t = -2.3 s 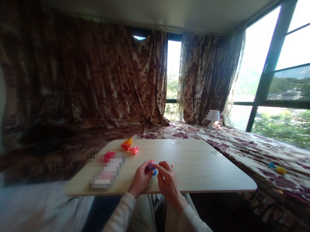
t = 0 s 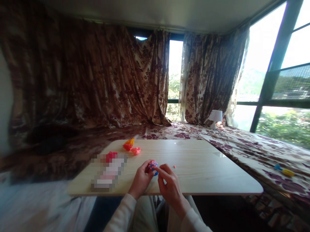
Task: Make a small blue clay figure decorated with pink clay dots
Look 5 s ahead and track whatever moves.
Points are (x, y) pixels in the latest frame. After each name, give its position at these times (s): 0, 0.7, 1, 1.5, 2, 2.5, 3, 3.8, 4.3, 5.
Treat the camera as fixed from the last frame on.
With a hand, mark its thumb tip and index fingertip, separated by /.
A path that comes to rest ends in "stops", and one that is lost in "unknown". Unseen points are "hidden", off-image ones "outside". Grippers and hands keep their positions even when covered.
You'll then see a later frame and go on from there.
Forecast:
small pink clay piece: hidden hidden hidden hidden hidden (168, 171) (168, 170) (159, 174) stops
left hand: (156, 172)/(154, 162) (156, 172)/(156, 162) (155, 170)/(154, 160) (153, 170)/(151, 158) (155, 170)/(151, 156) (137, 168)/(139, 164) (147, 172)/(151, 171) (159, 174)/(161, 177) stops
right hand: (161, 177)/(152, 168) (163, 173)/(158, 166) (167, 169)/(163, 163) (169, 169)/(165, 162) (169, 169)/(165, 162) (177, 165)/(174, 160) (171, 169)/(167, 170) (161, 176)/(159, 176) (162, 175)/(159, 177) (164, 177)/(161, 180)

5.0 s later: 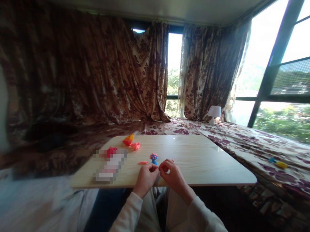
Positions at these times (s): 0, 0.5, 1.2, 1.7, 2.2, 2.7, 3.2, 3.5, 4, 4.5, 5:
right hand: (162, 169)/(160, 171) (161, 168)/(157, 169) (162, 169)/(160, 172) (162, 165)/(161, 170) (161, 166)/(160, 170) (161, 166)/(160, 170) (161, 167)/(156, 168) (161, 167)/(158, 169) (161, 166)/(159, 170) (169, 157)/(167, 158) (175, 157)/(173, 161)

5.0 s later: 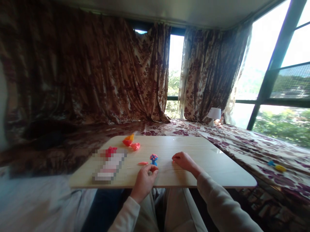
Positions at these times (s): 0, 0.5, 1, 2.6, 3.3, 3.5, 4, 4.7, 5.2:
small pink clay piece: (157, 168) (158, 168) hidden hidden (144, 157) stops
tiny pink clay dot: (173, 160) (172, 160) (160, 165) hidden hidden hidden hidden hidden hidden
left hand: (157, 170)/(158, 170) (158, 169)/(160, 169) (159, 168)/(162, 165) (145, 156)/(146, 157) (154, 163)/(157, 161) (161, 166)/(164, 166) (162, 163)/(163, 170) (162, 165)/(164, 171) (148, 157)/(149, 153)
right hand: (175, 159)/(173, 162) (175, 161)/(172, 163) (159, 166)/(160, 167) (163, 161)/(161, 163) (165, 163)/(164, 166) (162, 164)/(161, 166) (161, 166)/(160, 168) (162, 166)/(159, 167) (171, 167)/(166, 168)

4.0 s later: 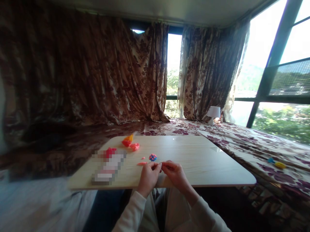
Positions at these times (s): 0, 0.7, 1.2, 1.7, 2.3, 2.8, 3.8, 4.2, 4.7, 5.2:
blue clay figure with pink dots: (153, 158) (153, 158) (153, 158) (153, 159) (157, 162) stops
left hand: (161, 163)/(162, 170) (161, 165)/(163, 171) (147, 157)/(148, 154) (152, 162)/(149, 148) (157, 165)/(153, 149) (158, 165)/(153, 149) (157, 166)/(152, 150) (157, 166)/(153, 150) (157, 166)/(153, 150) (159, 167)/(154, 150)
right hand: (160, 166)/(159, 168) (161, 166)/(158, 167) (170, 167)/(165, 167) (165, 165)/(163, 168) (165, 165)/(157, 161) (166, 166)/(157, 161) (166, 168)/(157, 163) (166, 168)/(157, 163) (163, 165)/(158, 164) (164, 165)/(160, 165)

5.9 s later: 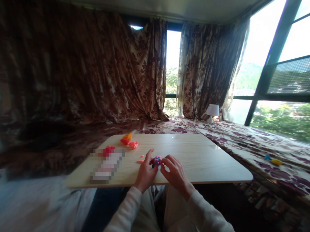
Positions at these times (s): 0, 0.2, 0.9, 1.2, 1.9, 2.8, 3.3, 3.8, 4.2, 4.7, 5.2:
left hand: (158, 163)/(153, 148) (158, 163)/(153, 148) (156, 163)/(157, 153) (157, 164)/(157, 153) (156, 163)/(158, 155) (156, 163)/(157, 155) (156, 163)/(156, 153) stops
right hand: (164, 163)/(160, 165) (164, 163)/(160, 165) (163, 163)/(160, 164) (163, 163)/(160, 164) (164, 163)/(159, 162) (163, 166)/(156, 163) (162, 167)/(154, 163) (163, 166)/(155, 162) (163, 167)/(155, 161) (163, 167)/(155, 160) (165, 163)/(161, 156)

